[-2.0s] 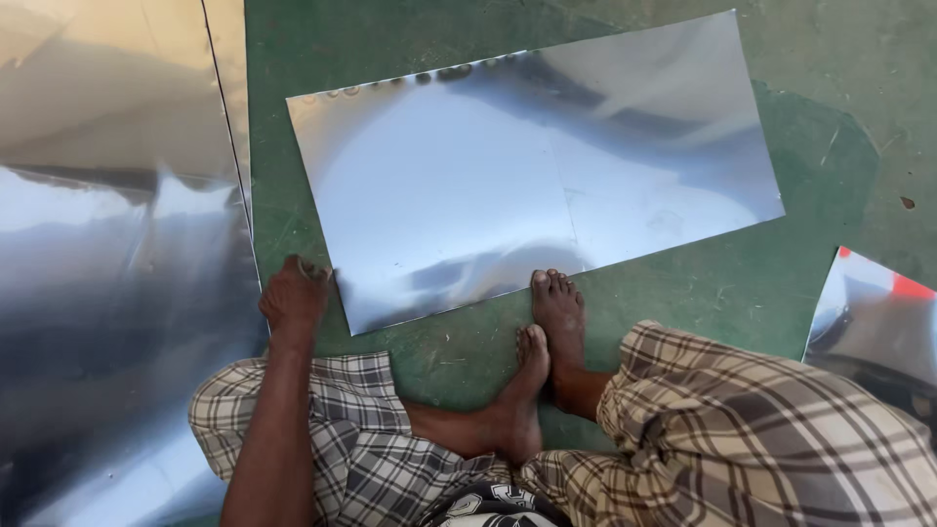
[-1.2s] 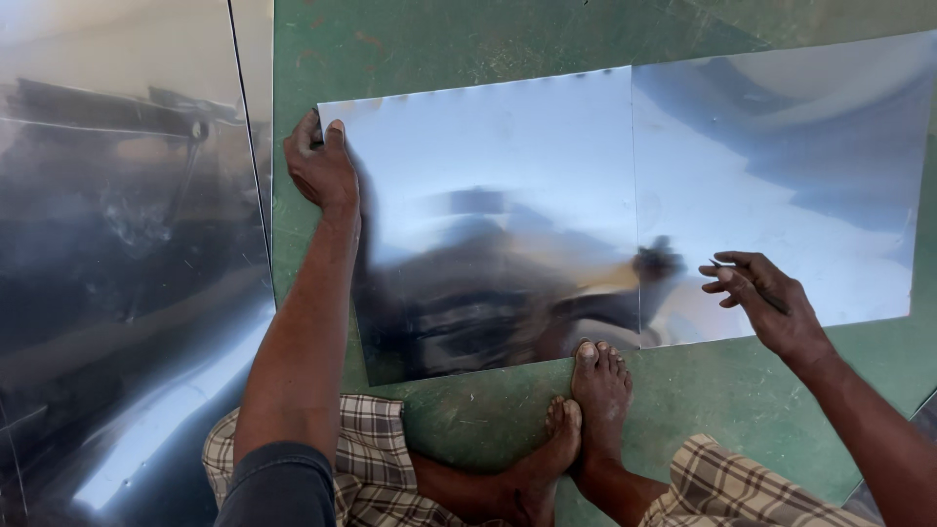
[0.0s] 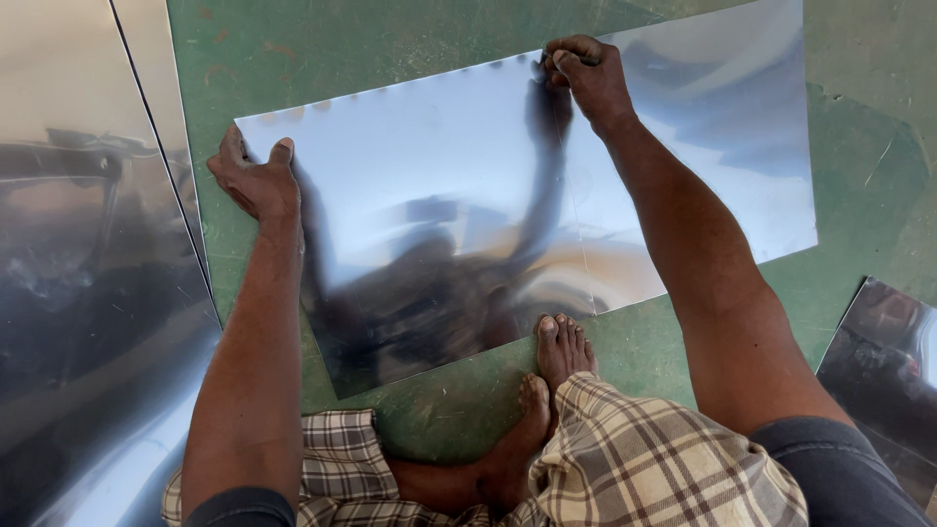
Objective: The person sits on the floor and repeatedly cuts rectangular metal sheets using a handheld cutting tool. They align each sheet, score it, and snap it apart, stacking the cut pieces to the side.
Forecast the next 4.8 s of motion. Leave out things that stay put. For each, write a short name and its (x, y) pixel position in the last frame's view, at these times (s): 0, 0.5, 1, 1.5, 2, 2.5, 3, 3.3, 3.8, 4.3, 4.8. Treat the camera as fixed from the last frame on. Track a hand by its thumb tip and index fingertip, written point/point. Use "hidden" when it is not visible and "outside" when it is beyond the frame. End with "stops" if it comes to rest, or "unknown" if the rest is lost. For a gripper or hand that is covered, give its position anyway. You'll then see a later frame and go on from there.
square metal template sheet: (425, 217) (421, 211) (412, 205) (438, 197) (551, 137) (548, 127) (521, 146) (260, 266) (76, 338) (118, 384) (146, 393)
long rectangular metal sheet: (574, 183) (574, 183) (574, 183) (591, 171) (684, 107) (685, 103) (540, 169) stops
thin dark metal scribing tool: (565, 59) (618, 306) (648, 343) (658, 317) (662, 284) (692, 198) (690, 249) (626, 270) (645, 243) (687, 186) (648, 256)
left hand: (288, 146)/(235, 130) (287, 142)/(231, 125) (311, 274)/(250, 258) (344, 293)/(337, 292) (448, 230)/(438, 214) (451, 244)/(431, 233) (417, 213)/(406, 211) (200, 380)/(209, 356) (118, 442)/(119, 428) (210, 437)/(199, 430) (334, 452)/(322, 440)
right hand: (559, 52)/(548, 48) (604, 292)/(594, 279) (641, 312)/(625, 309) (671, 276)/(652, 271) (664, 245)/(656, 235) (689, 193)/(695, 188) (653, 229)/(658, 229) (592, 258)/(587, 248) (606, 240)/(608, 228) (646, 203)/(649, 179) (626, 267)/(617, 258)

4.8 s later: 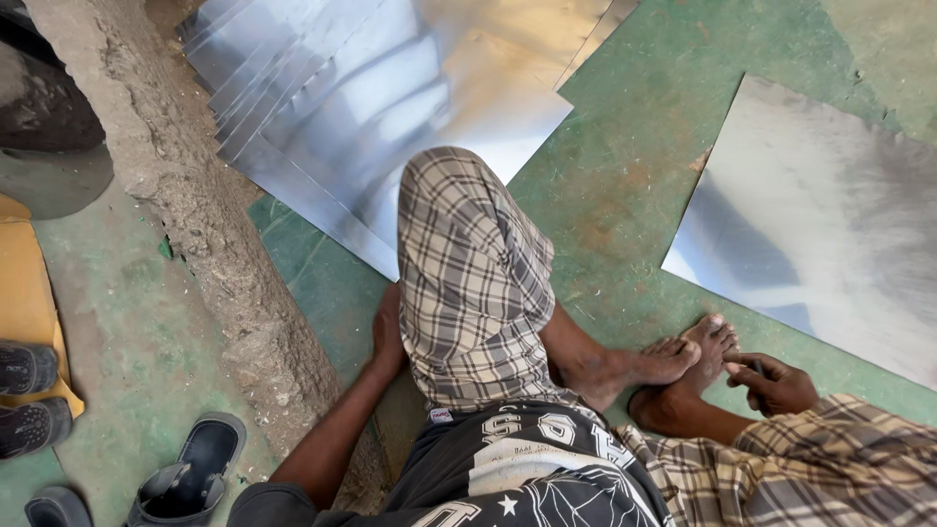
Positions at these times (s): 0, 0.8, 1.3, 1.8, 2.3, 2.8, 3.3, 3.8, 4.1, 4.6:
square metal template sheet: (410, 124) (410, 124) (410, 124) (410, 124) (410, 124) (410, 124) (424, 124) (425, 118) (443, 110) (499, 85)
long rectangular metal sheet: (505, 29) (505, 29) (505, 29) (505, 29) (505, 29) (505, 29) outside outside outside outside
stack of metal sheets: (351, 51) (351, 51) (351, 51) (351, 51) (351, 51) (404, 18) (415, 16) (416, 13) (414, 8) (399, 23)
thin dark metal scribing tool: (758, 373) (658, 393) (659, 363) (662, 330) (748, 270) (856, 194) (877, 207) (873, 222) (851, 223) (844, 225)
left hand: (411, 297)/(406, 285) (623, 312)/(595, 280) (606, 348)/(598, 336) (606, 283)/(597, 267) (431, 293)/(418, 288) (392, 239)/(392, 241) (388, 219)/(393, 226) (389, 220)/(392, 227) (420, 215)/(422, 225) (526, 232)/(526, 239)
right hand: (735, 366)/(726, 359) (639, 403)/(634, 400) (636, 359)/(639, 379) (641, 320)/(642, 333) (807, 184)/(809, 192) (815, 195)/(820, 204) (834, 209)/(838, 217) (830, 224)/(830, 234) (819, 229)/(819, 235) (802, 231)/(804, 235)

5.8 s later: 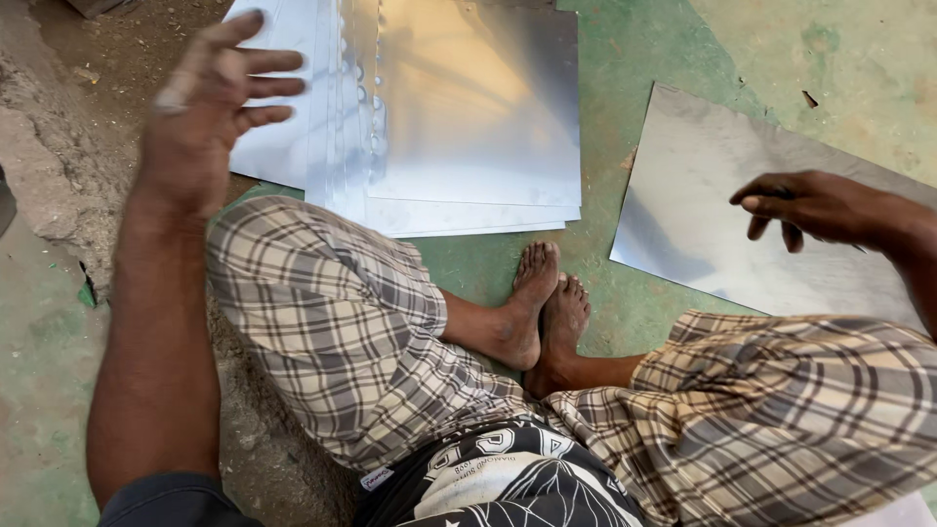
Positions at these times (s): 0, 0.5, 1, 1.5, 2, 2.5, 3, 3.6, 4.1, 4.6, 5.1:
square metal template sheet: (476, 102) (476, 102) (476, 102) (478, 106) (475, 117) (474, 132) (473, 136) (474, 148) (474, 148) (476, 155) (479, 161)
thin dark metal scribing tool: (780, 193) (686, 141) (687, 146) (619, 223) (609, 237) (602, 220) (586, 222) (588, 230) (600, 227) (603, 236) (599, 256)
left hand: (264, 90)/(282, 54) (536, 331)/(507, 320) (526, 349)/(522, 340) (395, 219)/(369, 192) (376, 222)/(348, 203) (361, 229)/(351, 228) (360, 238)/(349, 234) (364, 248)/(348, 238) (366, 240)/(347, 235) (369, 251)/(349, 242) (373, 279)/(346, 250)
right hand: (740, 203)/(742, 200) (653, 160)/(655, 149) (662, 162)/(661, 156) (607, 217)/(607, 216) (578, 214)/(585, 221) (582, 219)/(594, 216) (574, 230)/(588, 226) (585, 237)/(592, 222) (582, 232)/(587, 225) (584, 241)/(590, 243) (580, 268)/(594, 250)

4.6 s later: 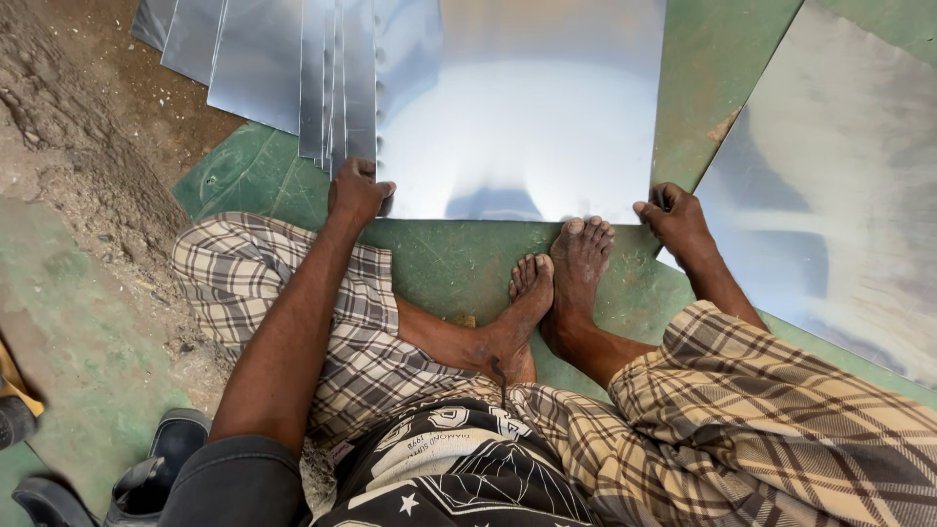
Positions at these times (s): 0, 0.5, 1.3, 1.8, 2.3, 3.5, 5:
thin dark metal scribing tool: (662, 202) (651, 225) (634, 224) (633, 222) (637, 223) (633, 231) (654, 243)
left hand: (390, 184)/(369, 170) (391, 217)/(364, 181) (377, 222)/(385, 164) (388, 229)/(390, 175) (386, 232)/(388, 174) (381, 236)/(388, 179) (416, 173)/(411, 172)
right hand: (636, 206)/(645, 207) (623, 236)/(647, 215) (630, 242)/(635, 200) (629, 240)/(636, 199) (626, 243)/(636, 201) (628, 246)/(638, 209) (659, 255)/(650, 230)

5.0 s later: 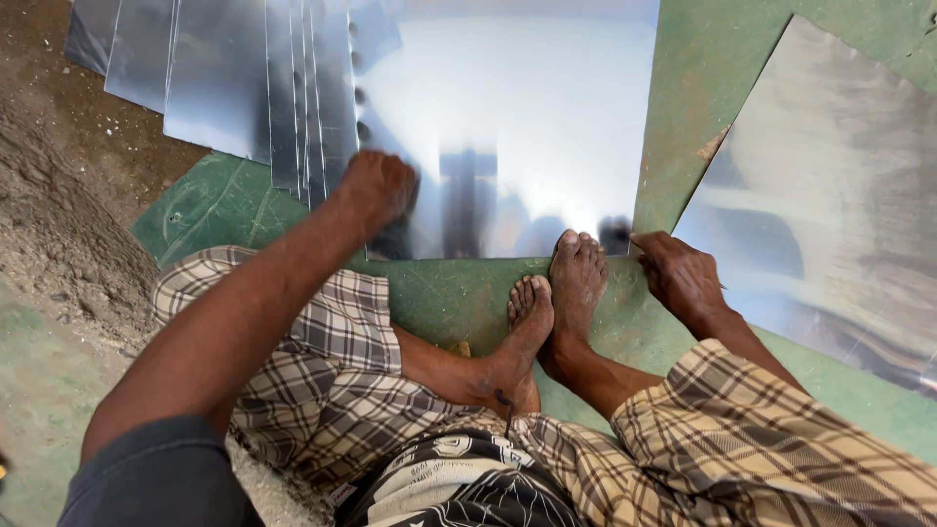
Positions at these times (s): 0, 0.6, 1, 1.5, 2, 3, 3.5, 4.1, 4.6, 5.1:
square metal template sheet: (501, 124) (501, 124) (501, 124) (501, 124) (501, 124) (501, 124) (501, 124) (495, 116) (496, 94) (469, 97)
thin dark metal scribing tool: (640, 249) (796, 122) outside outside outside outside (755, 164) (626, 244) (655, 241) (636, 224)
left hand: (396, 184)/(390, 183) (414, 106)/outside (423, 119)/(457, 0) (421, 119)/(463, 7) (419, 120)/(460, 3) (614, 81)/(645, 24) (571, 119)/(576, 66) (401, 228)/(357, 195) (377, 203)/(341, 185) (340, 190)/(332, 194)
right hand: (646, 261)/(637, 236) (749, 136)/(750, 127) outside outside outside outside (735, 173)/(769, 188) (622, 228)/(624, 227) (622, 198)/(633, 209) (607, 167)/(601, 171)

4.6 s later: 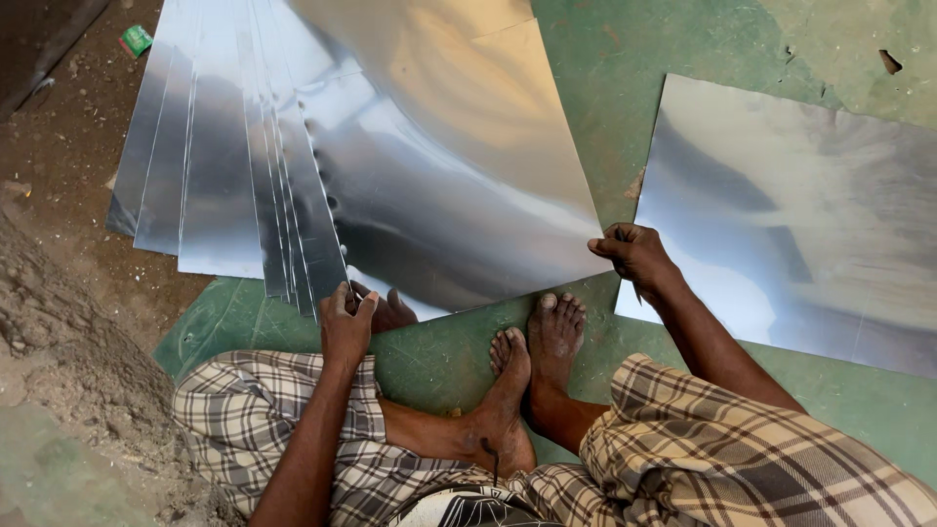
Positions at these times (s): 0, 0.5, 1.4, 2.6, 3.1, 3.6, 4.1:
square metal template sheet: (454, 183) (435, 190) (748, 240) (793, 271) (640, 156) (431, 170) (432, 179)
long rectangular metal sheet: (395, 29) (407, 31) (899, 110) (769, 254) stops
thin dark metal scribing tool: (634, 278) (611, 266) (753, 439) hidden (716, 344) (581, 229) (570, 240)
left hand: (371, 295)/(341, 287) (339, 291)/(334, 296) (575, 196)/(573, 192) (680, 297)/(677, 278) (450, 256)/(450, 233) (342, 308)/(327, 296) (336, 307)/(317, 295)
right hand: (591, 246)/(606, 254) (567, 221)/(566, 226) (790, 401)/(781, 399) (765, 430)/(760, 447) (704, 324)/(715, 315) (556, 244)/(579, 230) (551, 257)/(571, 242)

